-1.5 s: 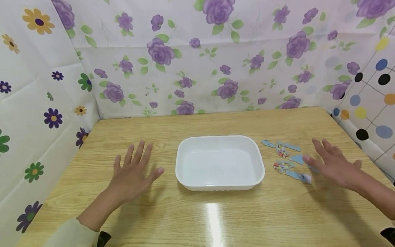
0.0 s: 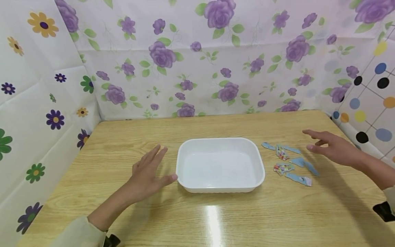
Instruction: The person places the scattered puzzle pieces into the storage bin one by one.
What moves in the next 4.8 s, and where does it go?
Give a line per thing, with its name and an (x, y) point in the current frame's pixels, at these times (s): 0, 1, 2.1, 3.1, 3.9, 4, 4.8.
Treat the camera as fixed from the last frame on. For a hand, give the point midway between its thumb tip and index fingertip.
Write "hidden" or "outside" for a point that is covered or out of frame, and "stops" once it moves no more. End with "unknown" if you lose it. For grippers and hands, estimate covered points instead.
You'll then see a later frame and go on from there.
left hand: (171, 160) (177, 164) (182, 169) stops
right hand: (300, 138) (294, 141) (289, 146) (289, 151) (290, 151) (289, 151) (290, 146)

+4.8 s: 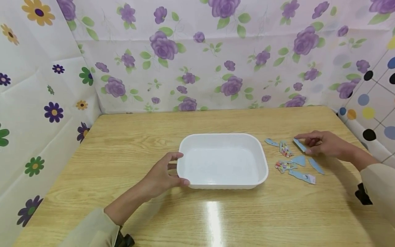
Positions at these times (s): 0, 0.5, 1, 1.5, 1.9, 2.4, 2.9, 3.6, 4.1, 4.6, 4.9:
narrow light blue puzzle strip: (300, 145) (299, 139) (295, 134) (285, 126) (274, 122) (265, 122) (251, 120) (228, 128) (211, 135) (201, 148) (197, 163)
right hand: (295, 143) (293, 138) (289, 132) (280, 125) (269, 121) (260, 121) (246, 119) (224, 127) (208, 134) (198, 147) (195, 152)

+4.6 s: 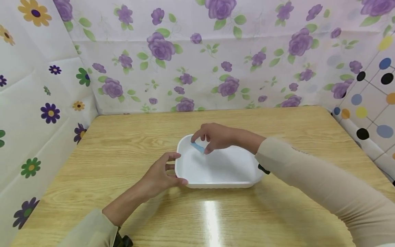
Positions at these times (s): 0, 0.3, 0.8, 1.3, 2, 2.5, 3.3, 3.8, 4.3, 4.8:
narrow light blue puzzle strip: (199, 148) (195, 163) stops
right hand: (196, 147) (192, 152) (200, 148) (210, 142) (231, 131) (251, 132) (274, 134) (292, 140) (300, 150) (305, 158)

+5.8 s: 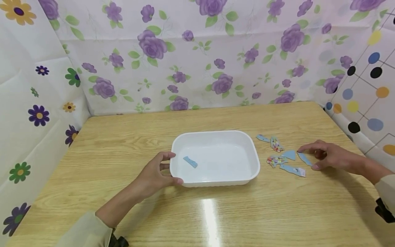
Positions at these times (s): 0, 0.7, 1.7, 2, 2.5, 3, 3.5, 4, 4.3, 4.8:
pointed light blue puzzle piece: (305, 159) (305, 159) (305, 146) (303, 145) (297, 136) (280, 127) (261, 122) (249, 125) (240, 131) (226, 138)
right hand: (299, 157) (300, 158) (299, 146) (298, 143) (292, 135) (275, 126) (257, 122) (245, 126) (236, 130) (223, 137)

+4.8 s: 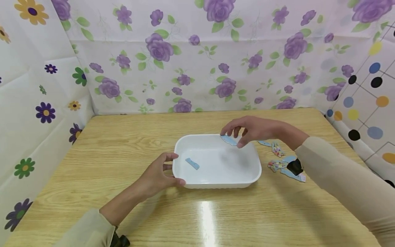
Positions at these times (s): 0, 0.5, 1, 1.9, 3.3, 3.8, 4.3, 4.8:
pointed light blue puzzle piece: (229, 140) (212, 146) (205, 160) stops
right hand: (226, 140) (210, 147) (202, 148) (211, 140) (234, 131) (237, 132) (243, 130) (256, 130)

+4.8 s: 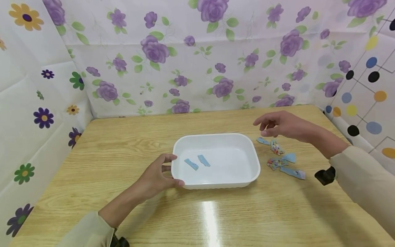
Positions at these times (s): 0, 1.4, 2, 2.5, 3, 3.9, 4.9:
long blue and pink puzzle piece: (293, 173) (293, 173) (293, 173) (293, 173) (293, 172) (294, 172) (296, 161)
right hand: (253, 129) (283, 145) (289, 161) (289, 171) (292, 172) (292, 172) (295, 162)

